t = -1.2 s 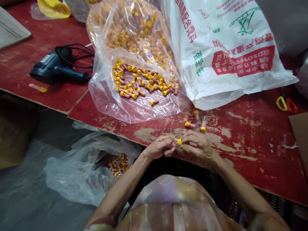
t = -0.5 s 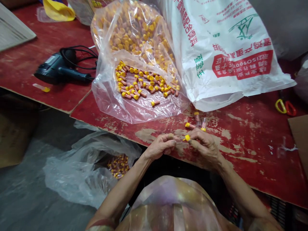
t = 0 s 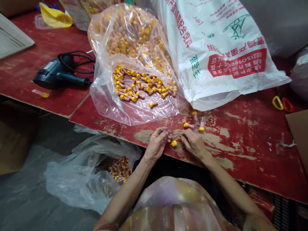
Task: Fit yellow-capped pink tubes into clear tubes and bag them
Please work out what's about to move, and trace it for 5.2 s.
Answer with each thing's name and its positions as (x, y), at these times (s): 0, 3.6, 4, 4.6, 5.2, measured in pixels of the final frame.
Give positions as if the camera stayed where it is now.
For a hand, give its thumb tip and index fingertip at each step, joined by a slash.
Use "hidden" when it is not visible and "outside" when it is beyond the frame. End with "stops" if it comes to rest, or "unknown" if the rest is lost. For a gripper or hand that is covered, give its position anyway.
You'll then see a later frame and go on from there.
yellow-capped pink tube: (172, 142) (102, 140) (84, 141) hidden hidden
left hand: (168, 132)/(165, 129) (106, 140)/(100, 128) (80, 133)/(84, 129) (52, 98)/(55, 93) (59, 92)/(44, 88)
right hand: (182, 136)/(180, 137) (131, 143)/(135, 133) (130, 144)/(137, 135) (128, 141)/(130, 138) (132, 136)/(130, 133)

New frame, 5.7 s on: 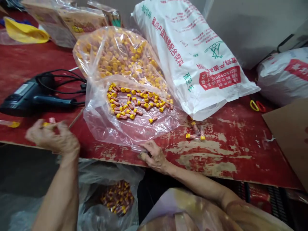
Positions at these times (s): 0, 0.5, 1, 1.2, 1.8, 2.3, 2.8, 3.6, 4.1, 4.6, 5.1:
yellow-capped pink tube: (153, 119) (153, 121) (176, 139) (188, 149) (199, 157) (196, 149) (193, 140) stops
clear plastic tube: (138, 149) (191, 164) (225, 154) (231, 157) (236, 168) (225, 154) (215, 140) (207, 143) stops
clear plastic tube: hidden hidden hidden hidden hidden hidden hidden (209, 116) (202, 135) (188, 143) (187, 144)
left hand: (67, 123)/(65, 120) (150, 123)/(151, 121) (176, 143)/(175, 139) (185, 151)/(183, 148) (193, 159)/(194, 153) (176, 148)/(180, 144) (130, 117)/(131, 115) (143, 117)/(144, 116) (147, 121)/(151, 121) (154, 126)/(153, 129) (182, 147)/(183, 142)
right hand: (142, 155)/(138, 146) (179, 157)/(173, 152) (195, 149)/(190, 144) (195, 152)/(190, 146) (195, 156)/(191, 156) (189, 153)/(188, 155) (193, 137)/(189, 132) (207, 116)/(206, 111) (198, 138)/(195, 131) (193, 141)/(192, 136) (190, 145)/(189, 140)

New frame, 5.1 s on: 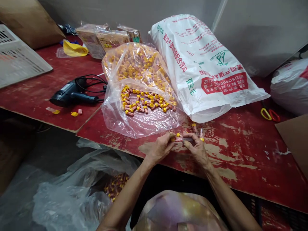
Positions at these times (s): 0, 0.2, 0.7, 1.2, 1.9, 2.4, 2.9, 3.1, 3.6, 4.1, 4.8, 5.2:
yellow-capped pink tube: (173, 139) (178, 144) (173, 159) (172, 162) (179, 137) stops
clear plastic tube: (181, 140) (183, 143) (176, 158) (177, 161) (182, 138) stops
yellow-capped pink tube: hidden hidden hidden hidden hidden hidden (141, 128) (151, 132) (184, 139) (189, 145) (186, 147) (185, 148)
clear plastic tube: hidden hidden hidden hidden hidden hidden hidden hidden (196, 141) (206, 134) (193, 148) (190, 150)
left hand: (175, 143)/(177, 138) (174, 142)/(175, 134) (169, 133)/(179, 137) (169, 133)/(183, 141) (148, 121)/(149, 120) (132, 113)/(133, 112) (143, 131)/(142, 129) (151, 135)/(150, 131) (183, 141)/(180, 138) (189, 147)/(184, 144) (184, 148)/(185, 142) (184, 147)/(186, 146)
right hand: (183, 141)/(183, 137) (182, 144)/(181, 141) (175, 159)/(174, 157) (175, 164)/(173, 161) (188, 135)/(187, 130) (211, 119)/(209, 118) (193, 102)/(187, 103) (195, 105)/(193, 105) (197, 144)/(191, 138) (208, 138)/(207, 132) (191, 151)/(189, 148) (187, 151)/(186, 150)

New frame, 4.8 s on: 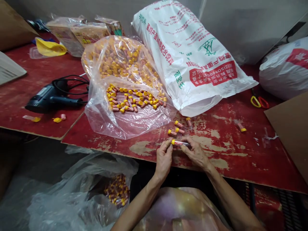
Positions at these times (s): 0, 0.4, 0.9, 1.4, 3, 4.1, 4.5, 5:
yellow-capped pink tube: (176, 142) (176, 144) (169, 147) (175, 139) stops
clear plastic tube: (183, 143) (180, 146) (172, 148) (180, 139) stops
yellow-capped pink tube: hidden hidden hidden hidden (174, 144) (178, 146) (184, 145) (186, 145)
clear plastic tube: hidden hidden hidden hidden hidden (184, 148) (189, 147) (192, 147)
left hand: (174, 144)/(175, 138) (174, 143)/(177, 141) (164, 125)/(167, 125) (155, 106)/(154, 106) (172, 146)/(173, 141) (174, 148)/(176, 142) (160, 129)/(162, 127) (151, 102)/(154, 103)
right hand: (182, 146)/(180, 144) (178, 147)/(177, 146) (171, 149)/(169, 149) (230, 115)/(230, 113) (188, 104)/(186, 101) (180, 150)/(177, 144) (188, 149)/(183, 142) (200, 118)/(197, 116)

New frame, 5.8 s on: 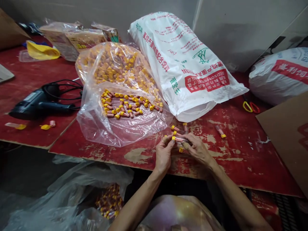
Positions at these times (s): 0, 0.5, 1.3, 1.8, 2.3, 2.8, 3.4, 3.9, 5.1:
yellow-capped pink tube: (182, 151) (182, 151) (182, 151) (182, 151) (182, 151) hidden hidden (185, 150) (187, 159)
clear plastic tube: (189, 154) (189, 154) (189, 154) (189, 154) hidden hidden hidden (190, 152) (191, 163)
yellow-capped pink tube: (177, 139) (185, 139) (188, 145) stops
clear plastic tube: (185, 141) (190, 141) (193, 149) stops
yellow-capped pink tube: hidden hidden (143, 125) (155, 133) (180, 143) (190, 143) (187, 151) (185, 160) hidden
clear plastic tube: hidden hidden hidden hidden (187, 144) (195, 145) (192, 154) (190, 164) hidden
left hand: (176, 140)/(174, 136) (173, 138)/(177, 135) (143, 123)/(140, 121) (155, 133)/(150, 131) (178, 144)/(177, 141) (185, 149)/(185, 142) (180, 146)/(180, 141) (185, 158)/(185, 153) (181, 161)/(182, 159)
right hand: (183, 144)/(178, 138) (190, 144)/(187, 139) (189, 104)/(188, 101) (194, 106)/(195, 103) (185, 146)/(181, 142) (195, 142)/(189, 146) (217, 153)/(221, 158) (192, 161)/(187, 153) (192, 162)/(190, 157)

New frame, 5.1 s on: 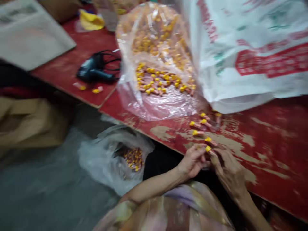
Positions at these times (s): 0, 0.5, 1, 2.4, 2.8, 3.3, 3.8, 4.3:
yellow-capped pink tube: (195, 124) (195, 124) (195, 124) (195, 124) (195, 124) (192, 125) (205, 141) hidden
yellow-capped pink tube: (209, 150) (193, 150) (195, 146) (197, 146) (191, 151) (136, 158) hidden hidden
clear plastic tube: (213, 155) (196, 160) (198, 155) (197, 155) (190, 160) (137, 165) hidden hidden
yellow-capped pink tube: (210, 141) hidden hidden hidden (191, 141) (136, 150) hidden hidden
clear plastic tube: (216, 144) hidden hidden hidden (195, 145) (142, 151) hidden hidden
yellow-capped pink tube: hidden (187, 152) (190, 148) (191, 143) (184, 147) (131, 154) hidden hidden
clear plastic tube: hidden (189, 163) (192, 157) (193, 154) (185, 158) (133, 163) hidden hidden
left hand: (207, 150)/(206, 148) (195, 158)/(197, 147) (200, 151)/(199, 143) (196, 147)/(198, 139) (185, 150)/(190, 134) (137, 154)/(135, 147) (136, 149)/(135, 149) (186, 140)/(186, 140)

